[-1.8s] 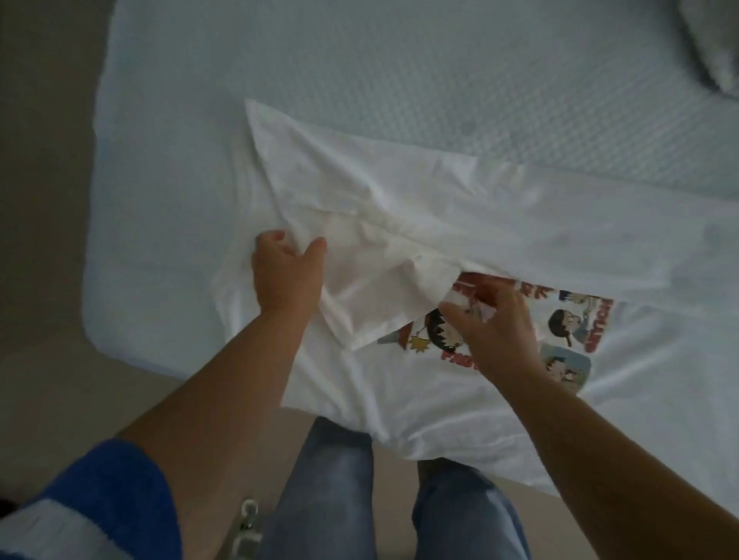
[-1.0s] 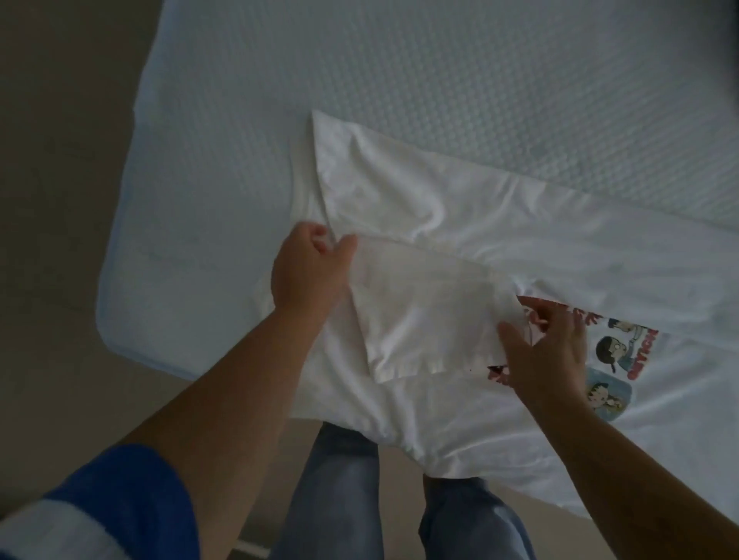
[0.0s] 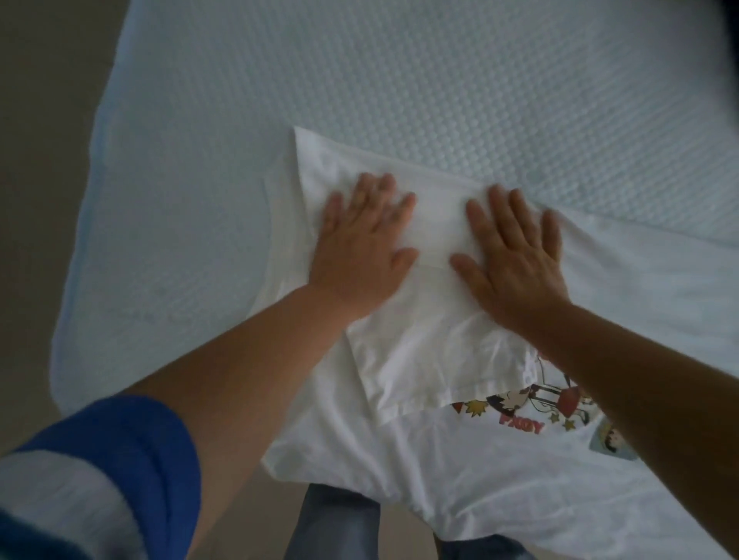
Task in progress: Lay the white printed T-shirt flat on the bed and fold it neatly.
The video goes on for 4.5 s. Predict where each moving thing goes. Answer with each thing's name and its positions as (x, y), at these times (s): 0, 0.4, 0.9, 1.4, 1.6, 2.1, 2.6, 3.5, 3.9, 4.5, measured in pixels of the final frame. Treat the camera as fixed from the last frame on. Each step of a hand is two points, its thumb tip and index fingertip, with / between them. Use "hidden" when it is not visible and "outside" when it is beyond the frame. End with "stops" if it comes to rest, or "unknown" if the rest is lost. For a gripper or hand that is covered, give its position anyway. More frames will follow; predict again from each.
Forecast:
white T-shirt with cartoon print: (514, 358) (540, 363) (561, 371) (561, 365) (560, 368) (576, 367) (557, 388) (520, 359) (521, 363) (523, 378)
left hand: (415, 245)/(405, 189) (423, 253)/(408, 184) (455, 275)/(440, 200) (569, 300)/(565, 228) (558, 294)/(563, 223) (390, 344)/(357, 355) (385, 281)/(385, 287) (378, 240)/(337, 216) (342, 274)/(336, 266) (352, 278)/(342, 249)
right hand: (455, 253)/(470, 195) (610, 232)/(613, 211) (650, 211)/(649, 196) outside outside (530, 359)/(542, 338) (529, 315)/(521, 322) (511, 246)/(553, 230) (521, 259)/(537, 235) (479, 326)/(479, 272)

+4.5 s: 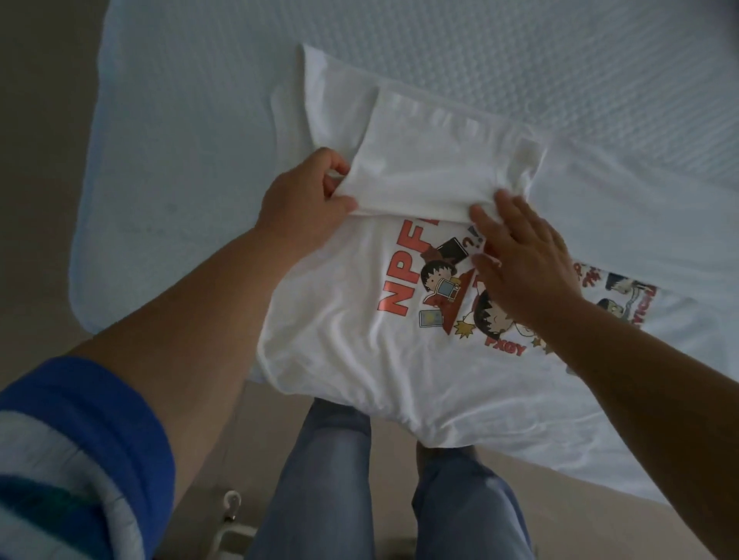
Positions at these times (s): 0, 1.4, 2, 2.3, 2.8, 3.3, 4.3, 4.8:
white T-shirt with cartoon print: (508, 294) (511, 304) (482, 340) (499, 344) (510, 304) (539, 245) (475, 250) (501, 262)
left hand: (354, 198)/(345, 170) (297, 385)/(286, 393) (285, 385)/(284, 392) (315, 429)/(318, 418) (340, 284)/(357, 267) (372, 228)/(368, 211) (271, 287)/(261, 291) (238, 309)/(235, 304)
right hand: (471, 250)/(475, 198) (450, 443)/(454, 432) (431, 441)/(427, 434) (421, 445)/(427, 460) (480, 345)/(481, 331) (472, 266)/(470, 250) (417, 352)/(425, 322) (432, 357)/(434, 343)

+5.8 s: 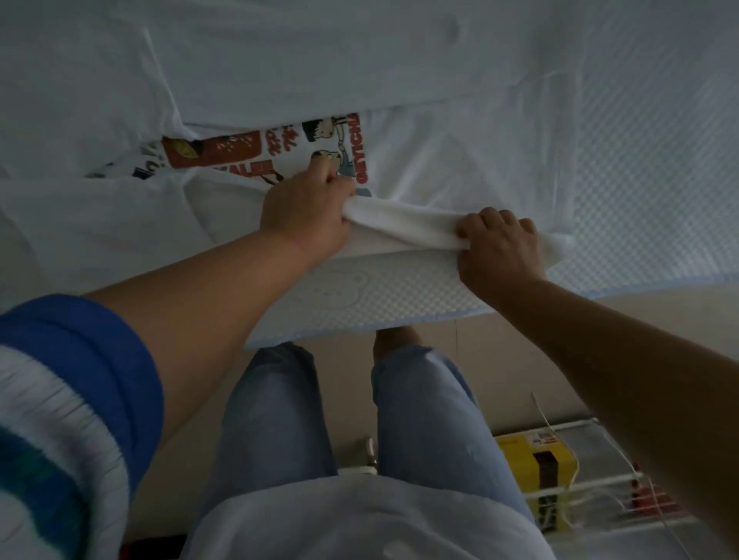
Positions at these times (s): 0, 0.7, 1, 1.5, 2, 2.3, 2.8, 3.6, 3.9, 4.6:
white T-shirt with cartoon print: (271, 133) (350, 94) (367, 91) (336, 106) (277, 121) (267, 124) (265, 123) (264, 127) (266, 131) (167, 148)
left hand: (346, 216)/(346, 187) (486, 149)/(477, 150) (543, 129)/(513, 139) (513, 119)/(504, 98) (273, 188)/(250, 175) (238, 170)/(215, 161) (289, 180)/(288, 151) (327, 180)/(322, 137) (190, 196)/(175, 170) (55, 255)/(52, 266)
right hand: (468, 245)/(465, 230) (547, 202)/(546, 174) (578, 144)/(555, 153) (555, 177)/(572, 161) (503, 136)/(511, 124) (524, 108)/(533, 104) (461, 156)/(475, 104) (440, 142)/(442, 81) (376, 167)/(378, 120) (173, 215)/(178, 218)

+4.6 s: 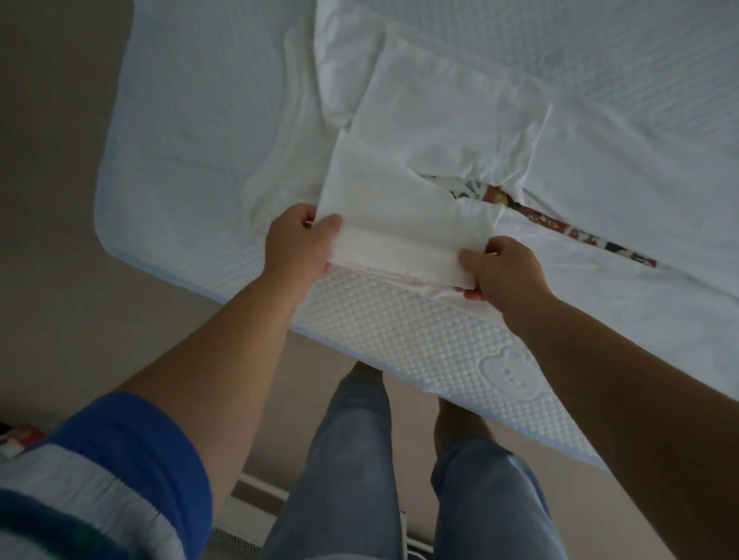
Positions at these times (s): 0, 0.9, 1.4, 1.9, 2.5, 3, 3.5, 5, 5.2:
white T-shirt with cartoon print: (520, 208) (441, 166) (447, 179) (481, 184) (530, 210) (546, 216) (631, 242) (492, 186) (493, 189)
left hand: (335, 217)/(329, 226) (273, 224)/(258, 221) (270, 224)/(253, 244) (365, 226)/(359, 172) (411, 175)/(396, 114) (561, 281)/(564, 230) (636, 304)/(635, 251) (564, 197)/(547, 189) (556, 196)/(541, 190)
right hand: (460, 249)/(463, 255) (362, 149)/(367, 148) (363, 142)/(372, 130) (388, 214)/(401, 159) (471, 249)/(489, 197) (722, 344)/outside outside (539, 297)/(568, 272) (521, 298)/(534, 283)

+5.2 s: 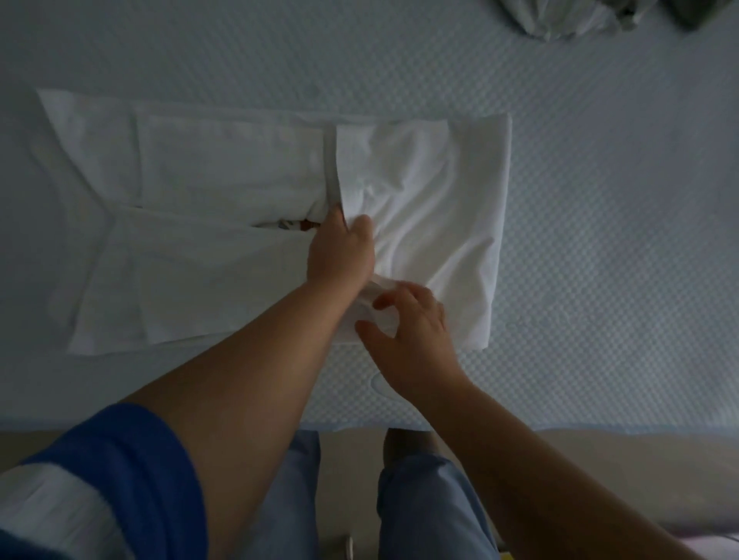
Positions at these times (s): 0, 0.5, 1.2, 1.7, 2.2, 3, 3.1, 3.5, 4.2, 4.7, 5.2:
white T-shirt with cartoon print: (294, 225) (295, 224) (296, 226) (298, 222) (291, 218) (290, 228) (291, 228) (291, 225) (124, 204) (128, 206) (152, 215)
left hand: (357, 211)/(352, 206) (311, 214)/(308, 208) (309, 216)/(265, 187) (303, 158)/(289, 147) (363, 261)/(349, 207) (290, 317)/(288, 327) (278, 314)/(277, 315) (333, 291)/(329, 240) (126, 176)/(183, 193) (57, 248)/(65, 262) (62, 292)/(35, 290)
right hand: (356, 318)/(370, 297) (441, 286)/(465, 254) (451, 283)/(459, 287) (449, 284)/(458, 287) (412, 270)/(432, 218) (416, 279)/(443, 228) (421, 276)/(452, 226) (447, 245)/(482, 228) (130, 171)/(136, 185) (54, 255)/(59, 217) (179, 248)/(199, 178)

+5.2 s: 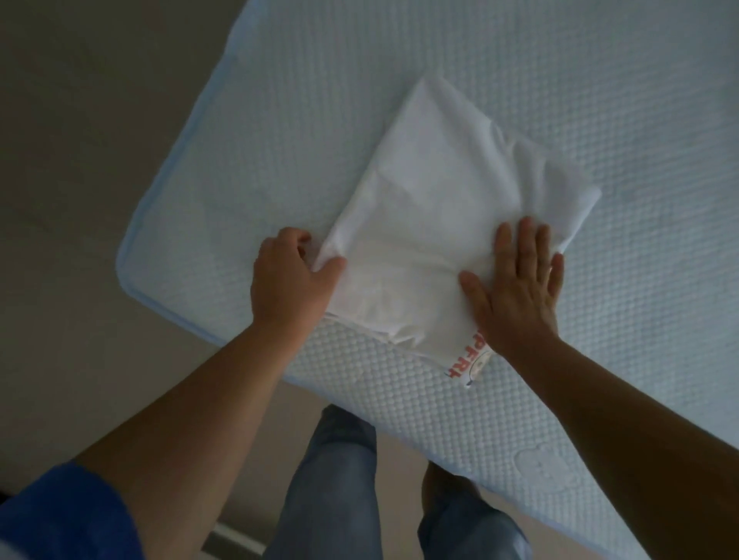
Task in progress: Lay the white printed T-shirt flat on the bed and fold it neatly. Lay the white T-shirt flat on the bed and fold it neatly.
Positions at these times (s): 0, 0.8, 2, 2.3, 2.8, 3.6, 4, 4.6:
white T-shirt with cartoon print: (450, 231) (483, 209) (492, 290) (496, 293) outside outside stops
left hand: (340, 254)/(308, 236) (332, 245)/(384, 271) (422, 313)/(392, 291) (393, 282)/(403, 306) outside (502, 96)/(501, 27) (673, 227)/(671, 181) (644, 211)/(651, 150)
right hand: (464, 274)/(507, 222) (443, 297)/(430, 264) (578, 311)/(581, 307) (590, 329)/(589, 316) outside (586, 199)/(618, 160) outside outside

